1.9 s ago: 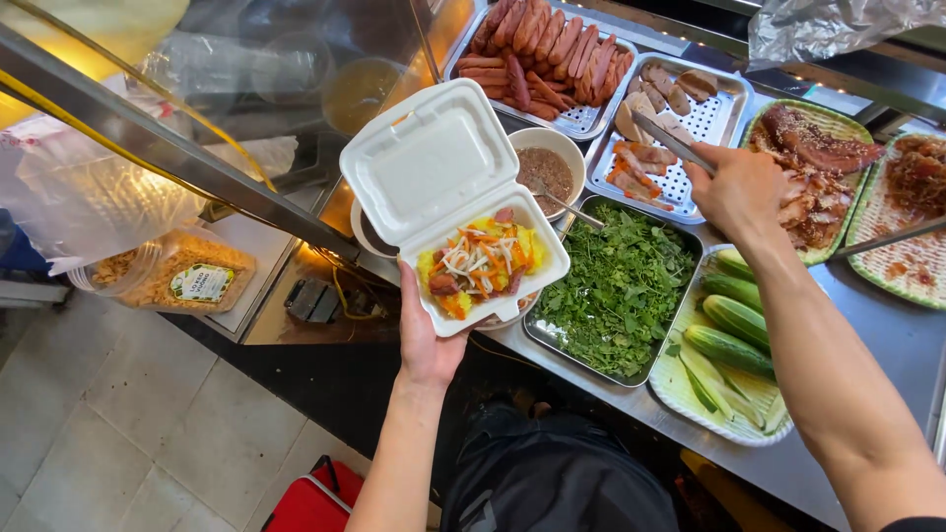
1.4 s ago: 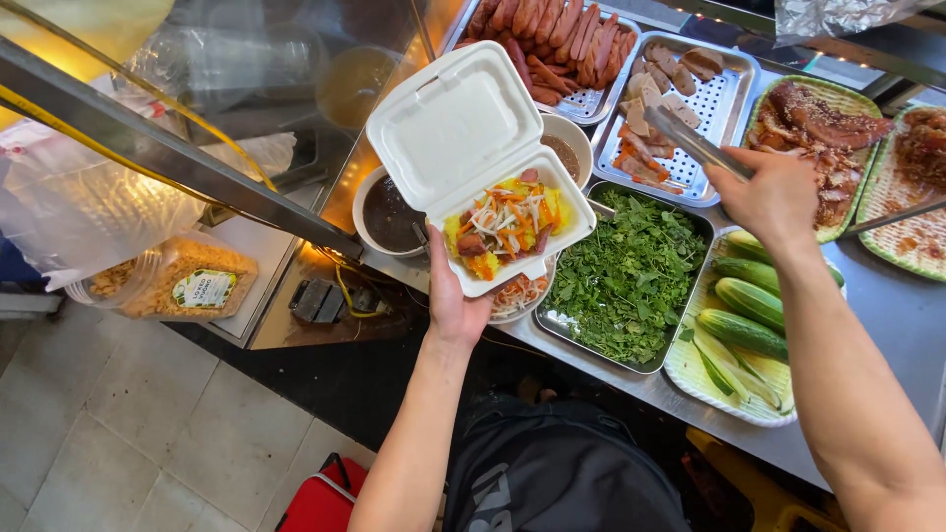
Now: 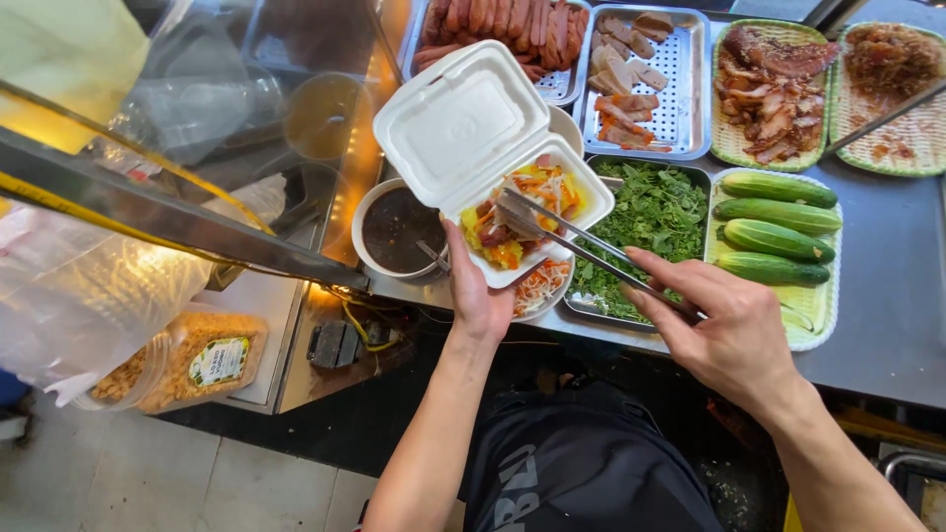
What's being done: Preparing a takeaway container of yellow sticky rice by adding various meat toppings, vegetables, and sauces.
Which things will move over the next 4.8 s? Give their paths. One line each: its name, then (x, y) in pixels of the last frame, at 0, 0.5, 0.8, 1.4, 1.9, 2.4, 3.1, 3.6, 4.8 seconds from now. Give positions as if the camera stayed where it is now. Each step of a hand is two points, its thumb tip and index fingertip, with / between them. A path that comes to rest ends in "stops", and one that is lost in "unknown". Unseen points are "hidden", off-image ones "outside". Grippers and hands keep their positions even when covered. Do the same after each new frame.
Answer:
white foam takeaway box: (495, 164) (554, 151) (655, 157) (679, 146) (660, 156) (656, 166) (638, 144) (630, 145) outside
metal tongs: (599, 254) (831, 179) (848, 156) (890, 198) (868, 116) (832, 109) (849, 195) (828, 227) outside
pale pork roll slice: (519, 214) (563, 211) (645, 214) (664, 205) (646, 221) (643, 229) (641, 199) (642, 191) (901, 307)
glazed roast pork slice: hidden hidden (801, 127) (751, 167) (698, 188) (695, 195) (672, 161) (665, 149) outside
glazed roast pork slice: hidden hidden hidden hidden hidden (775, 98) (725, 154) (728, 173) outside
left hand: (445, 222)/(480, 189) (500, 210)/(536, 184) (594, 207)/(624, 182) (621, 190)/(648, 174) (608, 207)/(634, 188) (605, 217)/(626, 195) (596, 204)/(619, 178) (589, 211)/(616, 180) (873, 267)/(893, 266)
right hand: (634, 297)/(631, 249) (833, 224)/(865, 190) (855, 185)/(869, 156) (940, 231)/(924, 191) (879, 147)/(891, 116) (847, 128)/(843, 105) (912, 234)/(888, 201) (846, 275)/(861, 233) outside

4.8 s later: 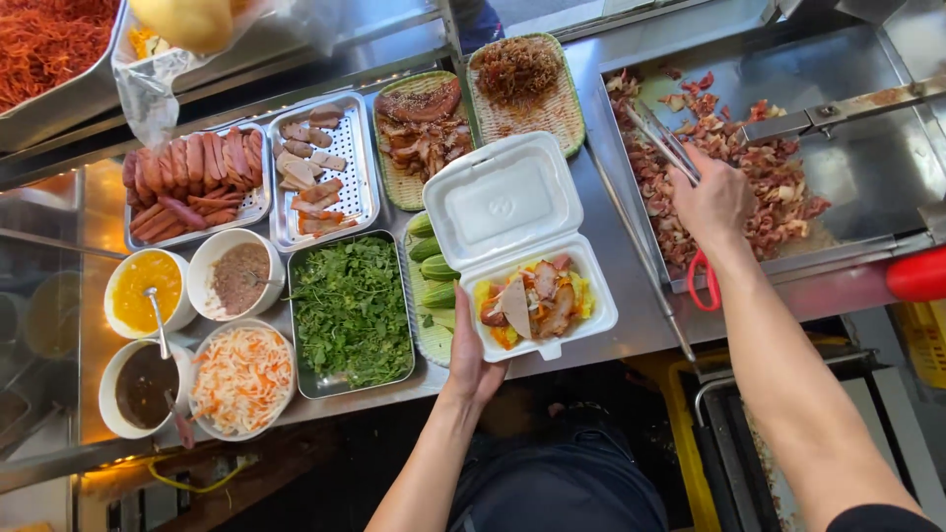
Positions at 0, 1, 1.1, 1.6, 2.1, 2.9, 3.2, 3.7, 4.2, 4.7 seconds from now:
white foam takeaway box: (517, 244) (565, 210) (565, 205) (558, 196) (558, 195) (558, 198) (560, 194) (549, 210) (564, 199) (559, 211)
metal tongs: (670, 148) (678, 152) (688, 148) (728, 207) (738, 227) (689, 281) (747, 250) (748, 237) (772, 220) (681, 262)
pale pork roll slice: (516, 306) (564, 266) (564, 257) (555, 245) (554, 243) (552, 250) (552, 248) (541, 259) (561, 247) (559, 274)
glazed roast pork slice: (547, 278) (592, 238) (592, 231) (584, 221) (583, 220) hidden hidden hidden hidden hidden
glazed roast pork slice: (559, 312) (607, 268) (606, 258) (593, 250) (595, 246) (585, 264) (585, 261) (581, 266) (598, 250) hidden
bunch of chopped grilled meat: hidden (634, 113) (637, 104) (674, 164) (646, 173) (582, 226) (582, 227) (570, 239) (587, 226) hidden
bunch of chopped grilled meat: hidden hidden hidden hidden hidden hidden hidden (689, 195) (677, 169) (580, 244)
left hand: (456, 291)/(501, 273) (512, 254)/(548, 242) (511, 247)/(550, 237) (502, 235)/(544, 227) (500, 234)/(542, 225) (494, 241)/(544, 230) (495, 240)/(544, 229) (490, 250)/(535, 240) (508, 240)/(547, 229) (494, 262)/(538, 241)
right hand: (675, 170)/(687, 146) (690, 174)/(697, 149) (705, 173)/(711, 148) (737, 235)/(752, 210) (760, 266)/(769, 231) (719, 318)/(723, 277) (766, 293)/(769, 254) (754, 262)/(771, 236) (794, 258)/(798, 220) (723, 280)/(711, 235)

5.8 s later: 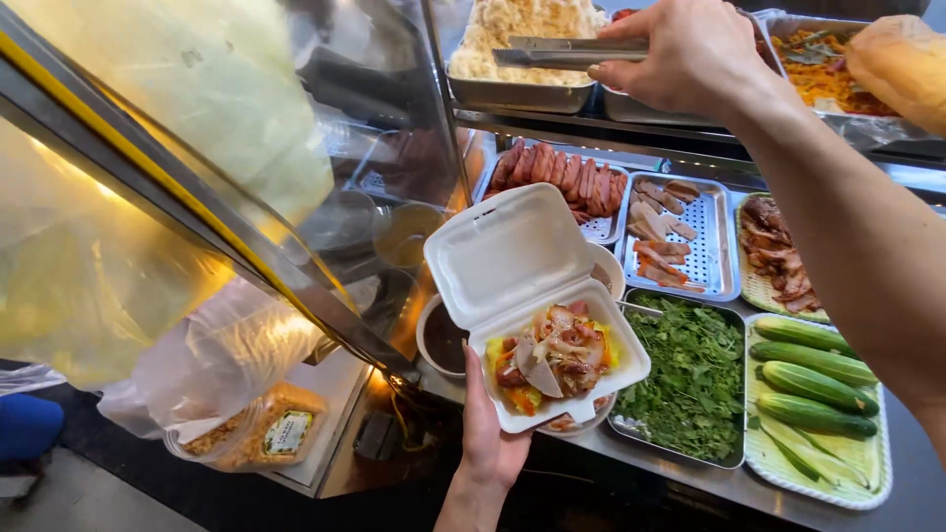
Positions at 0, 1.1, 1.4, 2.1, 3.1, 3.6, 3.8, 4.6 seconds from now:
white foam takeaway box: (532, 306) (506, 256) (512, 252) (511, 241) (527, 263) (527, 262) (525, 261) (529, 269)
metal tongs: (584, 53) (593, 13) (621, 29) (645, 49) (664, 325) (650, 352) (682, 334) (627, 71)
pale pork roll slice: (538, 371) (511, 308) (515, 303) (518, 288) hidden hidden hidden hidden
bunch of chopped grilled meat: (568, 335) (538, 279) (543, 274) (543, 261) hidden hidden hidden hidden
clump of pale meat floss: (498, 56) (496, 4) (524, 16) (537, 23) (544, 302) (551, 300) (547, 301) (546, 307)
left hand: (466, 351)/(513, 324) (446, 293)/(490, 272) (454, 289)/(493, 267) (466, 277)/(507, 261) (495, 298)/(525, 287) (496, 297)/(532, 288) (493, 297)/(529, 287) (484, 295)/(527, 279)
right hand: (604, 73)/(612, 32) (609, 51)/(618, 11) (637, 49)/(649, 11) (664, 74)/(675, 40) (693, 362)/(692, 321) (690, 387)/(689, 341) (717, 378)/(712, 331) (643, 105)/(660, 66)

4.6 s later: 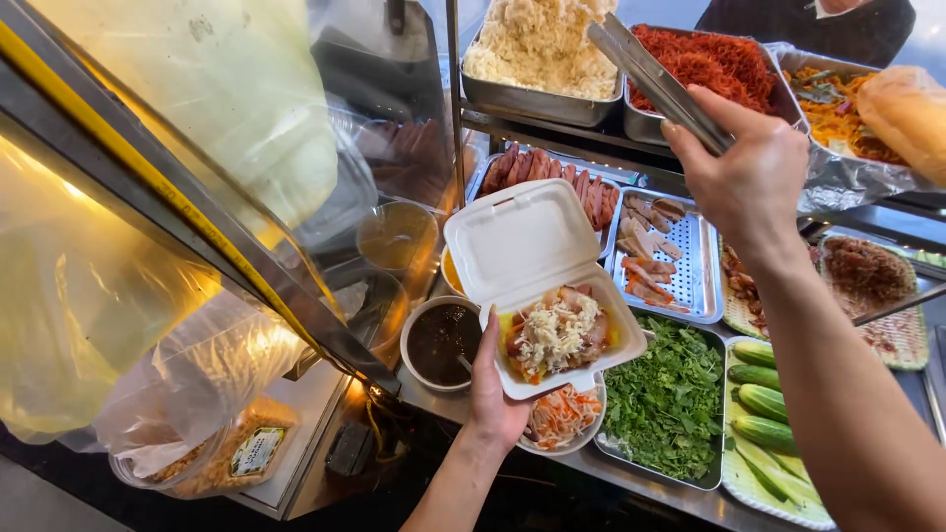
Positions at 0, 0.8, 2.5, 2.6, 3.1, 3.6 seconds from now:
white foam takeaway box: (541, 288) (588, 289) (716, 496) (639, 519) outside (372, 515)
metal tongs: (668, 92) (687, 399) outside hidden hidden hidden
sauce ladle with brown handle: (467, 365) (467, 365) (467, 365) (472, 367) (494, 378) (505, 335)
clump of pale meat floss: (557, 330) (597, 340) outside outside outside outside
left hand: (494, 314)/(536, 297) (531, 320)/(565, 312) outside/(691, 525) outside outside outside
right hand: (683, 130)/(703, 91) (721, 450)/(726, 402) outside (877, 503)/(866, 476) (481, 411)/(481, 390) (525, 365)/(521, 347)

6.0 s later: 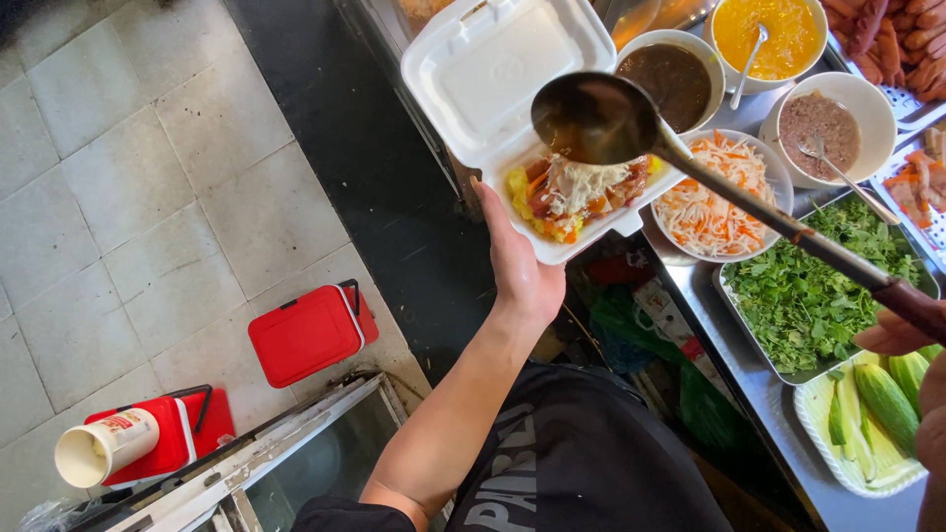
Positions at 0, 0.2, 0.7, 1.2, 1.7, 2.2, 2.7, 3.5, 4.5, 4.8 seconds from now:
white foam takeaway box: (542, 121) (541, 121) (557, 128) (466, 163) (281, 91) (272, 28) outside outside (280, 2) (272, 10)
sauce ladle with brown handle: (761, 211) (778, 177) (804, 135) (704, 138) stops
clump of pale meat floss: (582, 180) (582, 173) (586, 186) (495, 215) (321, 140) (304, 83) (311, 48) (303, 45) (310, 65) (309, 84)
pinch of fried shallots: hidden hidden hidden hidden hidden outside outside outside (221, 10) (202, 33)
left hand: (476, 190)/(519, 154) (470, 196)/(515, 160) (484, 205)/(526, 165) (406, 243)/(445, 197) (218, 151)/(273, 117) (203, 84)/(262, 62) (208, 49)/(272, 32) (200, 50)/(268, 33) (217, 54)/(282, 41) (216, 62)/(281, 49)
right hand: outside/(891, 322) (945, 340)/(904, 310) (925, 184)/(894, 170) (750, 167)/(747, 154) outside outside outside outside (225, 5)/outside (206, 23)/(209, 24)

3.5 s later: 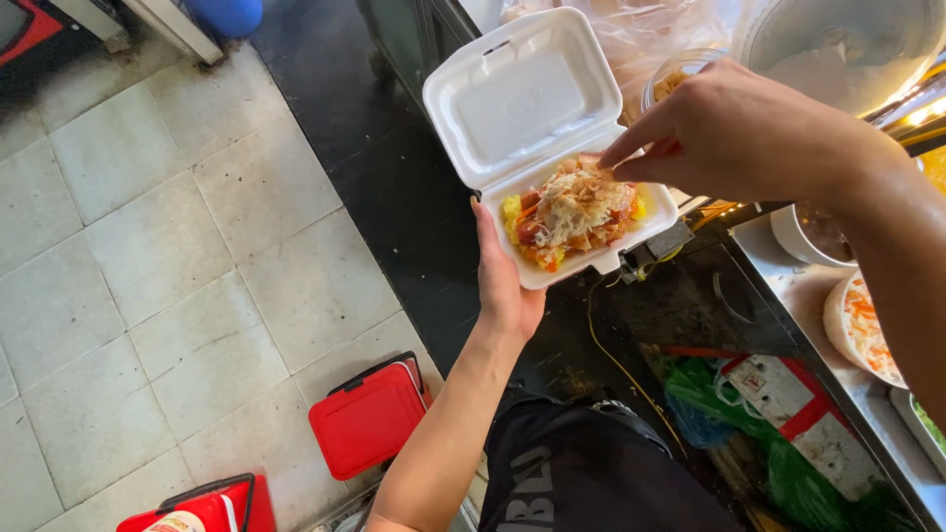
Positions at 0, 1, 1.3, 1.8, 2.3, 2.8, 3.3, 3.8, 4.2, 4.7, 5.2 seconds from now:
white foam takeaway box: (548, 151) (551, 160) (544, 168) (623, 249) (827, 493) outside (889, 510) (529, 296) (417, 141) outside outside
clump of pale meat floss: (578, 204) (576, 220) (577, 240) (627, 325) (787, 494) hidden hidden hidden hidden hidden hidden
pinch of fried shallots: (594, 174) (574, 201) (556, 226) (640, 313) (796, 490) hidden hidden hidden hidden hidden hidden
left hand: (474, 211)/(517, 182) (483, 211)/(526, 188) (481, 219)/(528, 197) (518, 287)/(576, 272) (720, 409)/(752, 408) (883, 513)/outside (792, 464)/(834, 436) (497, 279)/(534, 260) (365, 104)/(422, 117) outside outside
right hand: (622, 171)/(606, 157) (588, 200)/(581, 185) (573, 221)/(562, 216) (750, 195)/(707, 205) (910, 454)/(815, 405) outside outside/(943, 435) (499, 294)/(531, 226) (398, 125)/(448, 57) outside outside

